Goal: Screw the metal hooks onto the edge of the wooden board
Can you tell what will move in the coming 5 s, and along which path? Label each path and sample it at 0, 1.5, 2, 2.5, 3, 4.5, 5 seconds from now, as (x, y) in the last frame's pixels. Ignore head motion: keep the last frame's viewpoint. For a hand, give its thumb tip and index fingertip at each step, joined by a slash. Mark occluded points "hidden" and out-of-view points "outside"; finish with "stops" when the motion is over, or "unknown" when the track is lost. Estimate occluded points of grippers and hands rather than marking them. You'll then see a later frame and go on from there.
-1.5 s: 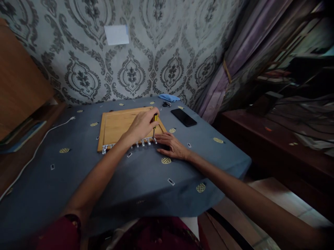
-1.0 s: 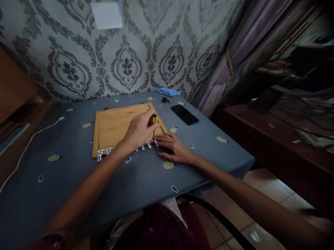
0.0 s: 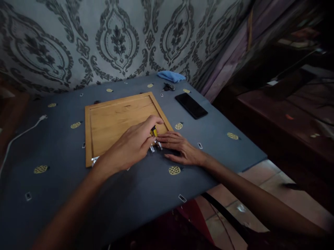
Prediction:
yellow and black screwdriver: (154, 133) (162, 123) (163, 123) (164, 123) (159, 120) (165, 126) (164, 125)
left hand: (153, 136)/(163, 125) (164, 126)/(168, 112) (165, 126)/(170, 112) (168, 124)/(171, 113) (163, 122)/(166, 109) (167, 128)/(172, 118) (168, 127)/(171, 118)
right hand: (165, 156)/(155, 145) (164, 152)/(156, 146) (165, 152)/(156, 146) (164, 153)/(157, 146) (163, 149)/(156, 146) (163, 152)/(157, 146) (162, 152)/(156, 147)

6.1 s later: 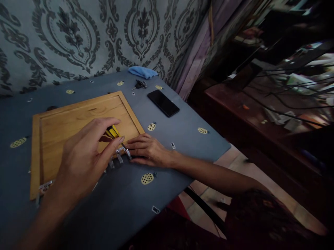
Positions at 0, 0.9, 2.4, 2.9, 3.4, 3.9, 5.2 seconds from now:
yellow and black screwdriver: (115, 134) (106, 132) (117, 133) (113, 136) (110, 134) (113, 135) (120, 137)
left hand: (121, 138)/(121, 123) (110, 132)/(111, 117) (120, 136)/(119, 123) (118, 137)/(117, 129) (119, 134)/(113, 129) (120, 136)/(118, 131) (124, 138)/(123, 132)

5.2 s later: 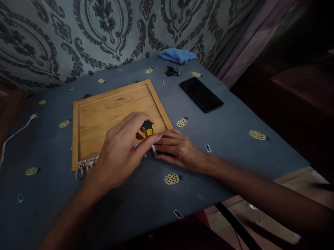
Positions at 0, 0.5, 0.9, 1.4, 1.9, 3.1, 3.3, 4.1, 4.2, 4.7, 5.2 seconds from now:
yellow and black screwdriver: (150, 132) (151, 124) (150, 123) (150, 121) (149, 126) (153, 126) (150, 125) (147, 125) (149, 125) (151, 127) (152, 127)
left hand: (154, 133)/(154, 127) (154, 127)/(157, 113) (155, 124)/(156, 112) (153, 121)/(157, 105) (155, 125)/(162, 113) (150, 129)/(163, 108) (151, 130)/(161, 113) (149, 127)/(159, 111) (149, 127)/(160, 112) (154, 128)/(159, 115) (153, 130)/(165, 117)

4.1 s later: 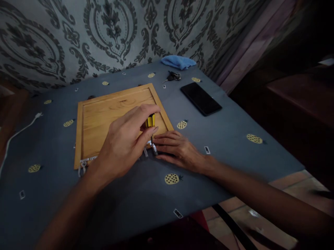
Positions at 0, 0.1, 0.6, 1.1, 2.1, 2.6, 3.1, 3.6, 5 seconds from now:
yellow and black screwdriver: (151, 124) (153, 125) (154, 126) (155, 127) (158, 123) (155, 123) (157, 126) (147, 120) (158, 126)
left hand: (152, 126)/(162, 112) (153, 127)/(164, 112) (158, 128)/(162, 116) (157, 129)/(168, 117) (162, 124)/(170, 116) (158, 122)/(169, 116) (157, 125)/(170, 119) (149, 121)/(161, 109) (154, 127)/(169, 115)

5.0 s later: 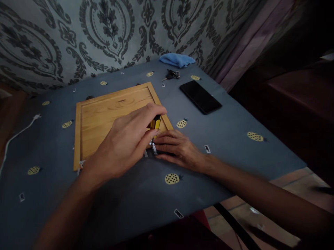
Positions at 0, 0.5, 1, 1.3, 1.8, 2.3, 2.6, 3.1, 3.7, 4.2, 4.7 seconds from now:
yellow and black screwdriver: (157, 126) (155, 123) (157, 115) (152, 134) (150, 135) (153, 138) stops
left hand: (152, 128)/(167, 115) (166, 119)/(169, 125) (173, 103)/(171, 116) (162, 97)/(156, 115) (153, 88)/(146, 113) (158, 101)/(157, 122) (162, 106)/(166, 118) (168, 94)/(168, 112) (169, 100)/(173, 112) (172, 91)/(167, 111) (171, 90)/(167, 112)

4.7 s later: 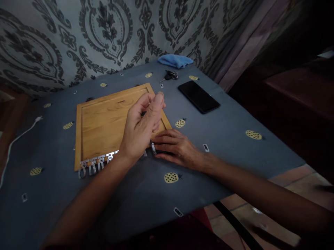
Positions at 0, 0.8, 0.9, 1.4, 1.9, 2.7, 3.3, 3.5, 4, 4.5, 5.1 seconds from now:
yellow and black screwdriver: (150, 138) (147, 135) (149, 137) (145, 134) (144, 136) (144, 125) (147, 124) (147, 123) (150, 121) (149, 129) (149, 138)
left hand: (166, 90)/(164, 111) (162, 92)/(159, 112) (168, 96)/(165, 117) (159, 89)/(156, 109) (160, 92)/(153, 112) (170, 105)/(165, 118) (176, 110)/(172, 118) (181, 105)/(170, 120) (174, 105)/(172, 120) (174, 99)/(174, 121) (166, 86)/(166, 111)

